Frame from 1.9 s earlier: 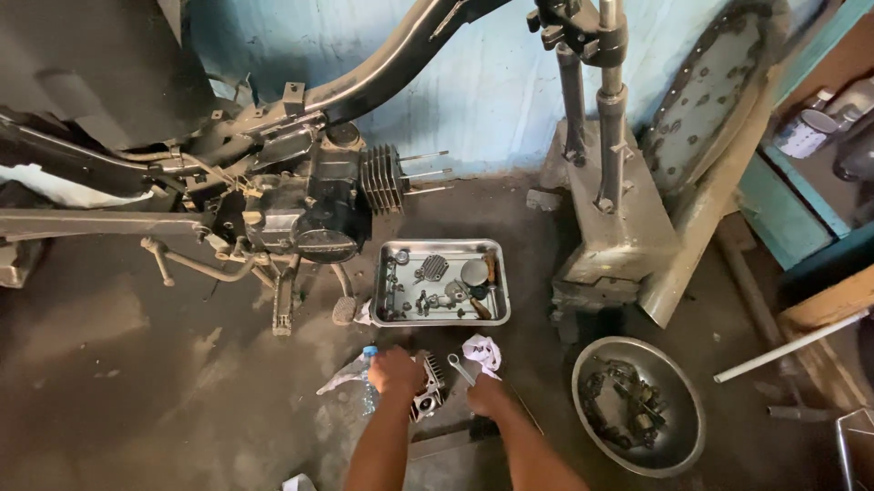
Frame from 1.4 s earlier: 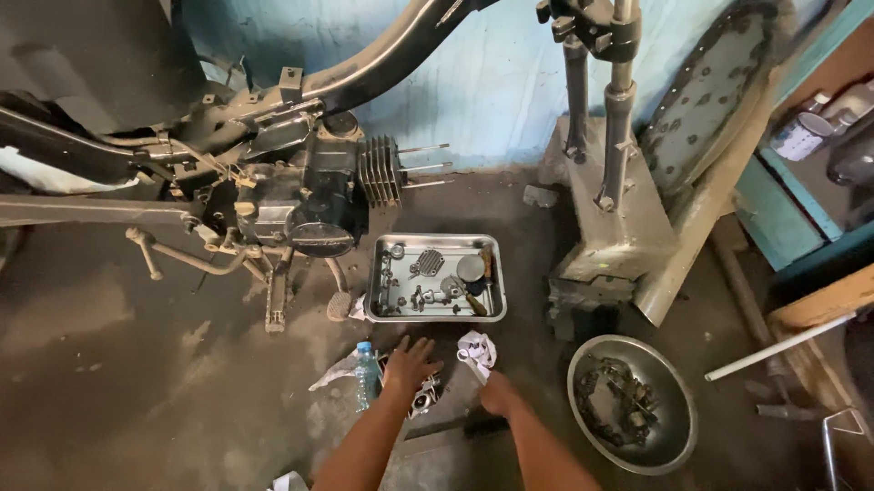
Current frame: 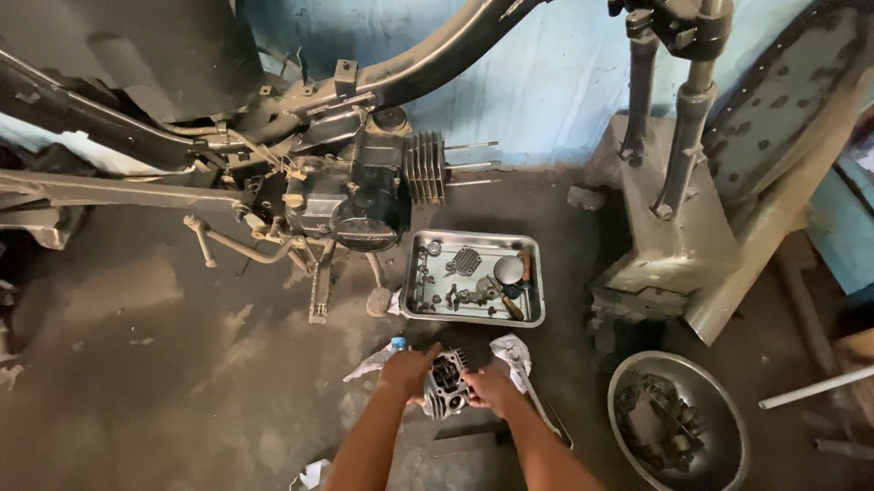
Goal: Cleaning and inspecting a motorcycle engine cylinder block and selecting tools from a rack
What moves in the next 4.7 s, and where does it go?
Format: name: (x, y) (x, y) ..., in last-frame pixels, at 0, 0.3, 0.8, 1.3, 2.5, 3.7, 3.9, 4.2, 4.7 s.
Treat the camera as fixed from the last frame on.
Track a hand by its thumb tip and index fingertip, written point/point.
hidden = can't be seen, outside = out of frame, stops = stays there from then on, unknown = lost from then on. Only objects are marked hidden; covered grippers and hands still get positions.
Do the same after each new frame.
finned metal cylinder head: (447, 383) (461, 377) (469, 360) (469, 358) (464, 376) (524, 353) (525, 353) (520, 355) (516, 364)
small round metal valve cap: (434, 248) (434, 248) (434, 248) (434, 248) (434, 248) (434, 248) (501, 212) (511, 222) (533, 243)
left hand: (414, 400)/(437, 346) (440, 393)/(438, 345) (476, 382)/(440, 335) (470, 384)/(437, 336) (455, 395)/(446, 347) (507, 325)/(504, 320) (508, 327)/(504, 320) (502, 329)/(497, 323) (496, 338)/(489, 327)
right hand: (463, 374)/(463, 377) (481, 354)/(480, 367) (495, 337)/(486, 335) (503, 341)/(497, 336) (505, 345)/(501, 333) (496, 272)/(484, 251) (491, 270)/(474, 243) (491, 273)/(480, 256) (493, 287)/(489, 272)

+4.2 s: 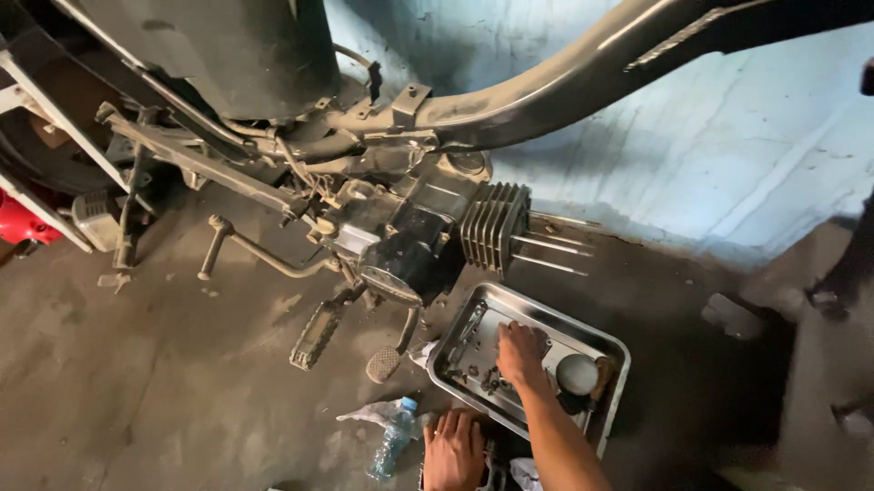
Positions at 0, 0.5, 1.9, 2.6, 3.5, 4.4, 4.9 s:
finned metal cylinder head: (482, 468) (475, 475) (480, 482) outside (480, 484) outside outside
small round metal valve cap: (499, 324) (494, 356) (515, 451) (501, 466) (505, 463) (507, 471) (508, 472)
left hand: (475, 427)/(474, 418) (466, 434)/(464, 417) outside/(477, 445) outside/(483, 452) outside/(484, 445) outside/(487, 448) outside/(486, 451)
right hand: (505, 350)/(501, 327) (493, 371)/(493, 353) (513, 470)/(523, 450) (501, 486)/(497, 458) (497, 487)/(510, 462) (499, 477)/(513, 467) (505, 474)/outside

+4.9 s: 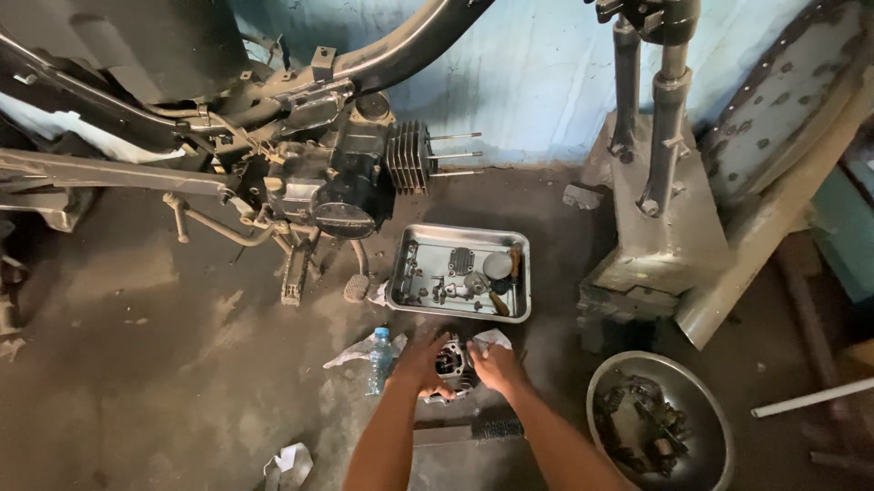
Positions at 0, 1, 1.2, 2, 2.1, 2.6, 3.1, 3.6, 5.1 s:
left hand: (451, 401)/(446, 336) (439, 402)/(439, 334) (439, 402)/(435, 333) (422, 360)/(413, 356) (418, 363)/(412, 363) (418, 366)/(411, 360) (413, 362)/(409, 359) (413, 363)/(412, 350) (417, 365)/(415, 352)
right hand: (466, 346)/(482, 363) (462, 361)/(461, 365) (463, 362)/(464, 359) (465, 350)/(474, 361) (464, 351)/(476, 363) (461, 359)/(469, 351) (459, 360)/(462, 343) (457, 348)/(469, 355) (462, 346)/(477, 354)

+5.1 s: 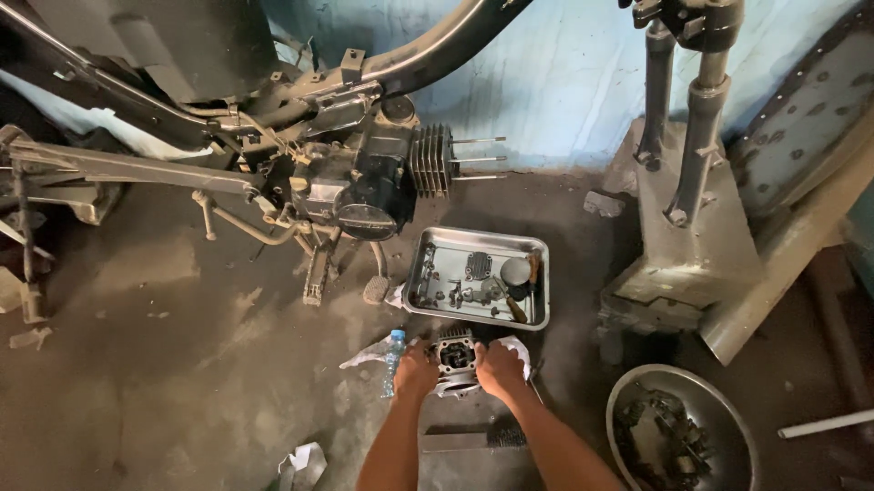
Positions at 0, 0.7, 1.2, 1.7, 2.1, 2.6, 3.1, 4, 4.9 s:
silver wrench: (535, 393) (535, 393) (535, 393) (535, 393) hidden hidden hidden (528, 371) (501, 372)
left hand: (431, 360)/(429, 347) (431, 360)/(430, 345) (432, 359)/(432, 345) (437, 359)/(433, 342) (436, 359)/(433, 343) (435, 360)/(427, 339) (441, 358)/(436, 325) (461, 378)/(444, 335) (459, 378)/(452, 337)
right hand: (478, 345)/(492, 354) (480, 345)/(487, 349) (484, 355)/(488, 342) (484, 344)/(493, 347) (486, 356)/(490, 343) (515, 366)/(518, 353) (526, 407)/(523, 388) (531, 387)/(534, 384) (508, 383)/(498, 361)

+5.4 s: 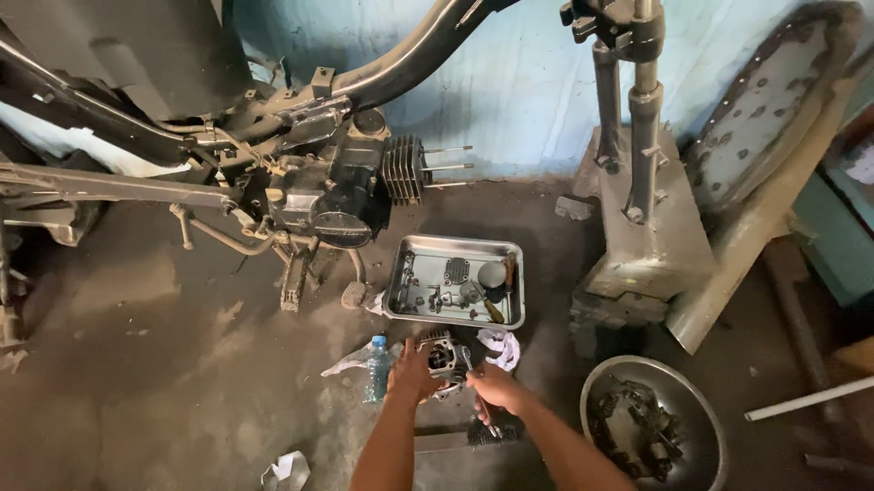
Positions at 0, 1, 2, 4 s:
silver wrench: (478, 389) (483, 363) (481, 392) (492, 391)
right hand: (471, 380)/(470, 386) (484, 353)/(486, 375) (472, 378)/(475, 394) (481, 366)/(481, 393)

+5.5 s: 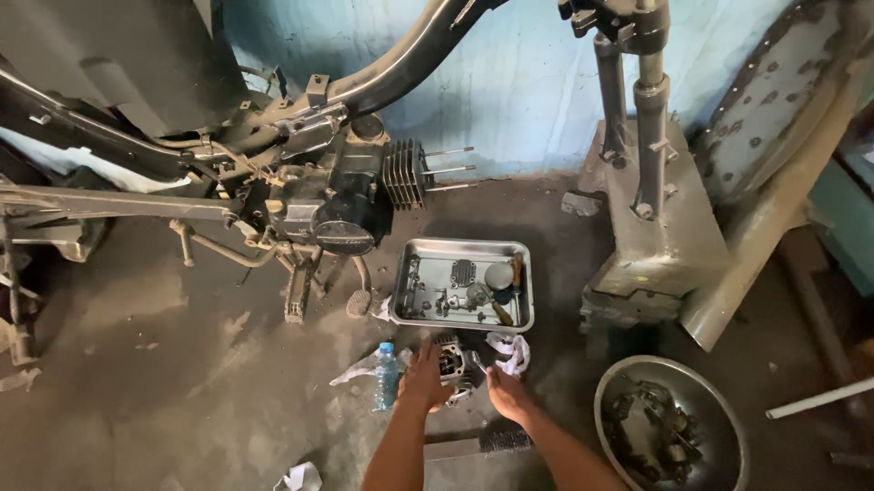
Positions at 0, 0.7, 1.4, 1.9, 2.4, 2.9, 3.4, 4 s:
silver wrench: (492, 378) (487, 384) (486, 396) (485, 401) (486, 398) (485, 395) (487, 387) (496, 373)
right hand: (490, 371)/(489, 382) (483, 385)/(488, 382) (478, 382)/(482, 393) (482, 405)/(482, 387) (478, 394)/(480, 393) (482, 380)/(475, 391) (487, 376)/(482, 388) (503, 384)/(500, 377)

